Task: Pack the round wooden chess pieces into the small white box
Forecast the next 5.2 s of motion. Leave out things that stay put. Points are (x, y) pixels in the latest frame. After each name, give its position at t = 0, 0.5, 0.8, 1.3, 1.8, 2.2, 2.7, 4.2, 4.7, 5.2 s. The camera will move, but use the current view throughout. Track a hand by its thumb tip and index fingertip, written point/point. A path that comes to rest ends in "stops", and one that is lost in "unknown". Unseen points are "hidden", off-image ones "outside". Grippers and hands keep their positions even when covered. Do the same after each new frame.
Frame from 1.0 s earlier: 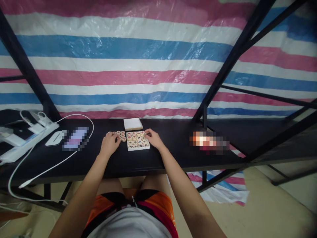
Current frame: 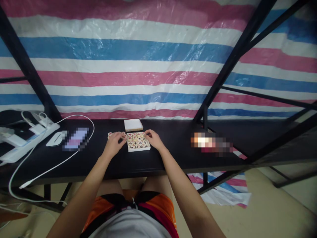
round wooden chess piece: (123, 139) (130, 144) stops
round wooden chess piece: hidden (110, 138) (110, 138) (109, 138) (109, 137) (120, 140) (134, 143) hidden hidden hidden
round wooden chess piece: hidden (114, 138) (114, 138) (114, 138) (114, 138) (114, 138) (114, 138) (130, 145) hidden hidden
left hand: (126, 140)/(126, 139) (132, 144)/(132, 144) (130, 143)/(131, 144) (114, 138)/(114, 136) (110, 139)/(109, 138) (126, 138)/(126, 137) (137, 144)/(137, 144) (132, 149)/(134, 150) (118, 140)/(120, 137) (120, 140)/(119, 140)

